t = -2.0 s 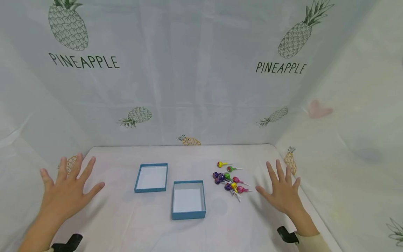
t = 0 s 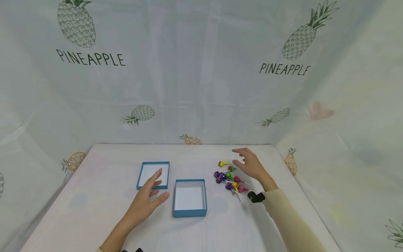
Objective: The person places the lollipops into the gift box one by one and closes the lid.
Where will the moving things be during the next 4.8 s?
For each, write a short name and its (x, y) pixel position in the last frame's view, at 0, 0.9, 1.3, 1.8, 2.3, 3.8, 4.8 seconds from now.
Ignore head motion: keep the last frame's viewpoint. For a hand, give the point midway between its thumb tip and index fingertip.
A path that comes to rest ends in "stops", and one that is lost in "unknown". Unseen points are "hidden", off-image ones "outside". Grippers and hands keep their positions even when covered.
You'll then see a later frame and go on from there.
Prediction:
yellow lollipop: (222, 165) (222, 165) (222, 165) (222, 163) (222, 163) (204, 166) (183, 183)
left hand: (164, 183) (176, 195) stops
right hand: (234, 158) (225, 163) (224, 164) (222, 165) (222, 166) (204, 169) (181, 186)

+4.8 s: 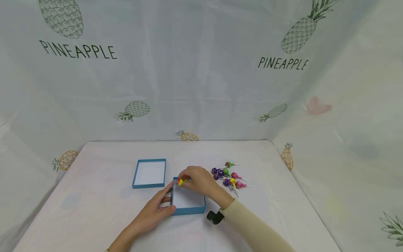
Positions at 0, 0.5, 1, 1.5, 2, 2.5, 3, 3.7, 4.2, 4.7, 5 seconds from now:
right hand: (179, 185) (178, 188) (177, 190) (177, 189) (177, 187) (177, 188) (194, 181) (234, 163) (233, 163) (231, 166) (231, 167)

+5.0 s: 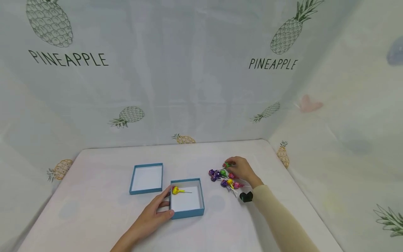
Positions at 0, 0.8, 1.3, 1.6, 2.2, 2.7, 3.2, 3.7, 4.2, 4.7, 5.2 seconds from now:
green and red lollipop: (226, 165) (224, 159) (208, 161) (197, 168) (181, 179) (177, 186) (176, 190) (176, 192) (175, 195) stops
right hand: (228, 168) (225, 161) (209, 165) (197, 171) (181, 183) (177, 189) (177, 193) (175, 196) stops

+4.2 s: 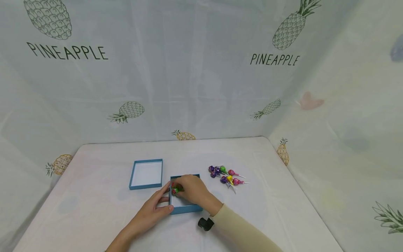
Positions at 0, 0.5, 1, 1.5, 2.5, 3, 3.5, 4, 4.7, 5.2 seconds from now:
purple lollipop: (211, 169) (211, 169) (211, 169) (211, 169) (211, 169) (211, 169) (211, 169) (211, 169) (210, 167) (202, 161)
right hand: (174, 194) (174, 195) (173, 195) (182, 188) (216, 163) (213, 167) (212, 169) (212, 170) (211, 168) (202, 163)

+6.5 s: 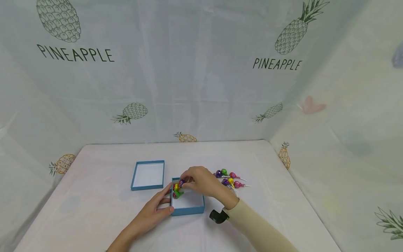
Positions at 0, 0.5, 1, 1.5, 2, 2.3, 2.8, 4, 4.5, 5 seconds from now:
purple lollipop: (182, 183) (178, 190) (178, 195) (176, 199) (176, 200) (176, 201) stops
right hand: (180, 186) (177, 193) (176, 199) (174, 202) (175, 204) (174, 204) (190, 190) (235, 176) (234, 177) (233, 173)

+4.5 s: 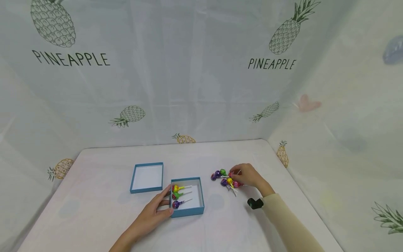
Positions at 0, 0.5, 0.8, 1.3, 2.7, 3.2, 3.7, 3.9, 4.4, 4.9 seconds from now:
pink lollipop: (231, 174) (231, 170) (228, 167) (215, 168) (177, 201) (176, 205) stops
right hand: (233, 177) (232, 173) (229, 170) (216, 171) (176, 205) (175, 210) (175, 211) (175, 211) (174, 211) (193, 185)

